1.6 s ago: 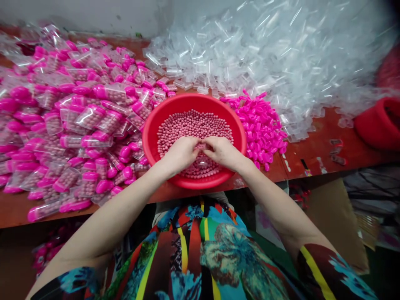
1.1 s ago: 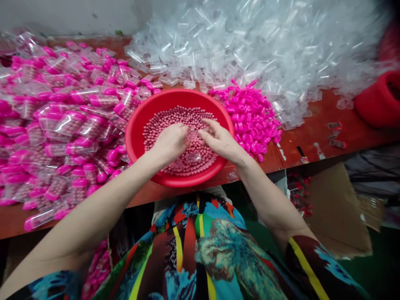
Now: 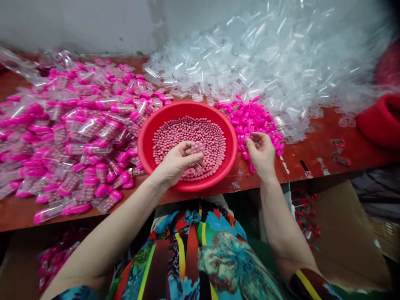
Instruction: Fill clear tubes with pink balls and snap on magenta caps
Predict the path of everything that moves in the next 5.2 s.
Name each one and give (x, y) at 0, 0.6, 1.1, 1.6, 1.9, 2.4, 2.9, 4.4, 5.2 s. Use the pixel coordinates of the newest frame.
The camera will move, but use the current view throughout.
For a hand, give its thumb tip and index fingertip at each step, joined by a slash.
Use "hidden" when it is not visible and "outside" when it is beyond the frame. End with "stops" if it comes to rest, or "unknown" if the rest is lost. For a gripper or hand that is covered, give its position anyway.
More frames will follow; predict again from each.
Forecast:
clear plastic tube: (197, 150) (191, 153) (190, 154) (187, 153) (186, 153) (187, 151) (186, 151) (184, 153) (183, 152)
magenta cap: (251, 138) (194, 143) (194, 145) (198, 134) (189, 141) (189, 142) (193, 135) (186, 143) (185, 143)
left hand: (206, 157)/(198, 150) (194, 155)/(196, 147) (193, 154)/(195, 148) (188, 156)/(190, 146) (180, 146)/(185, 147) (187, 151)/(189, 147) (187, 150)/(188, 145) (186, 149)/(185, 145) (190, 154)/(188, 141)
right hand: (244, 140)/(248, 135) (201, 148)/(196, 147) (202, 149)/(196, 148) (205, 141)/(198, 138) (196, 144)/(191, 142) (197, 144)/(192, 143) (198, 140)/(194, 137) (190, 148)/(188, 147) (194, 143)/(190, 143)

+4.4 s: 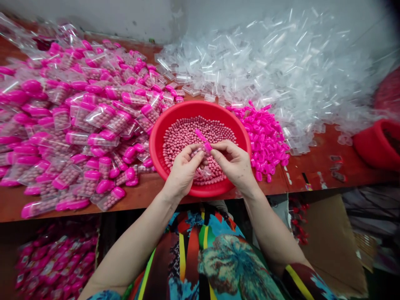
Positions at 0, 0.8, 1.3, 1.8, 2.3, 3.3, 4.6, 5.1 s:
clear plastic tube: (204, 156) (202, 155) (210, 160) (210, 163) (210, 163) hidden hidden hidden
clear plastic tube: hidden hidden hidden hidden hidden (196, 171) (167, 137) (199, 150)
left hand: (208, 152)/(204, 148) (210, 157)/(208, 144) (215, 154)/(218, 158) (213, 156)/(217, 159) (209, 158)/(211, 162) (191, 165)/(193, 163) (166, 136)/(170, 132) (198, 149)/(202, 146)
right hand: (211, 151)/(209, 150) (217, 146)/(210, 145) (217, 153)/(212, 136) (204, 164)/(207, 147) (207, 161)/(206, 145) (207, 176)/(202, 169) (185, 157)/(182, 152) (208, 146)/(205, 140)

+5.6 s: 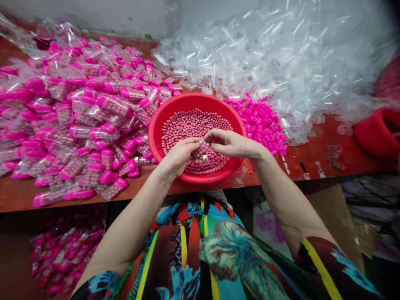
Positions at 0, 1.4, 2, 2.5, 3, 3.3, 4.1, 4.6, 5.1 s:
clear plastic tube: (201, 149) (214, 149) (221, 150) (214, 149) (212, 151) (212, 150) (213, 154) stops
magenta cap: hidden (258, 162) (229, 138) (217, 140) (215, 141) (214, 141) (218, 147) (215, 143) (216, 141)
left hand: (203, 146)/(206, 143) (216, 143)/(219, 141) (222, 149)/(221, 145) (219, 147)/(218, 144) (219, 147)/(218, 145) (218, 146)/(219, 146) stops
right hand: (212, 149)/(204, 145) (255, 163)/(256, 162) (230, 144)/(232, 140) (225, 145)/(221, 139) (223, 148)/(214, 142) (222, 147)/(214, 142) (227, 133)/(216, 131) (204, 158)/(216, 135) (208, 156)/(215, 137)

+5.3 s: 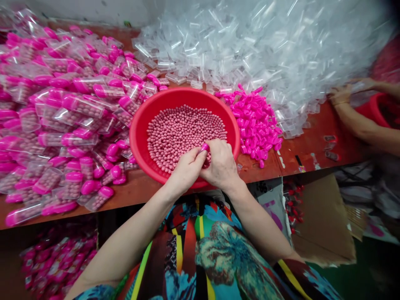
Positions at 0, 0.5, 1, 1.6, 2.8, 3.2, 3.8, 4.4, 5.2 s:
magenta cap: (205, 148) (200, 141) hidden hidden hidden hidden hidden hidden hidden
clear plastic tube: hidden hidden (199, 153) (199, 153) (207, 156) (209, 153) (217, 150) (207, 153) (199, 161)
magenta cap: hidden hidden hidden hidden hidden hidden hidden (239, 154) (217, 146)
left hand: (208, 151)/(212, 157) (209, 143)/(211, 145) (169, 99)/(167, 98) (194, 158)/(197, 160) (204, 160)/(203, 162) (208, 155)/(205, 157) (218, 149)/(218, 146) (208, 154)/(212, 145) (200, 148)/(208, 155)
right hand: (200, 157)/(203, 147) (195, 156)/(200, 138) (248, 130)/(244, 126) (250, 126)/(245, 122) (244, 167)/(240, 164) (269, 164)/(264, 161) (230, 154)/(229, 155) (236, 157)/(236, 153) (223, 147)/(217, 142)

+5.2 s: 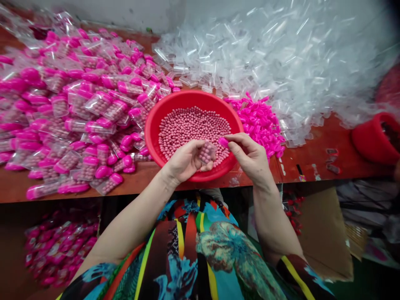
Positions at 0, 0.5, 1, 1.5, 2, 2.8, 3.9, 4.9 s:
clear plastic tube: (207, 153) (212, 150) (209, 149) (207, 150) (211, 155) (202, 148) (173, 70) hidden
magenta cap: (223, 142) (215, 140) (211, 139) (208, 140) (217, 149) (205, 137) (180, 67) hidden
left hand: (207, 143)/(214, 150) (213, 152)/(217, 151) (215, 146)/(219, 148) (212, 143)/(214, 147) (220, 149)/(217, 157) (207, 138)/(206, 144) (178, 75)/(174, 72) unknown
right hand: (229, 144)/(223, 139) (221, 141)/(215, 138) (218, 140)/(211, 138) (215, 143)/(207, 140) (237, 115)/(209, 119) (209, 125)/(203, 120) (210, 144)/(204, 139) (237, 118)/(235, 111)

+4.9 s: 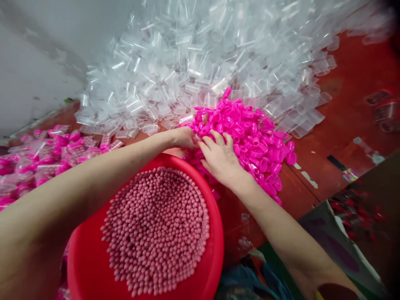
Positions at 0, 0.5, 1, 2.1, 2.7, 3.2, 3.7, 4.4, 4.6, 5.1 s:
bunch of empty clear tubes: hidden hidden (156, 198) (159, 240) stops
empty clear tube: hidden hidden hidden (187, 138) (198, 130) (173, 239) stops
empty clear tube: hidden hidden hidden hidden (173, 122) (162, 212) (162, 212) (162, 212) (162, 212) hidden
empty clear tube: hidden hidden hidden hidden hidden hidden (169, 120) (135, 151) (94, 209) (121, 266)
right hand: (204, 153)/(197, 144) (212, 172)/(202, 166) (198, 136)/(194, 138) (180, 142)/(177, 143) (192, 131)/(191, 132) (182, 125)/(182, 128) (192, 142)/(194, 142) (184, 149)/(189, 143) (188, 150)/(191, 146) (171, 237)/(169, 209)

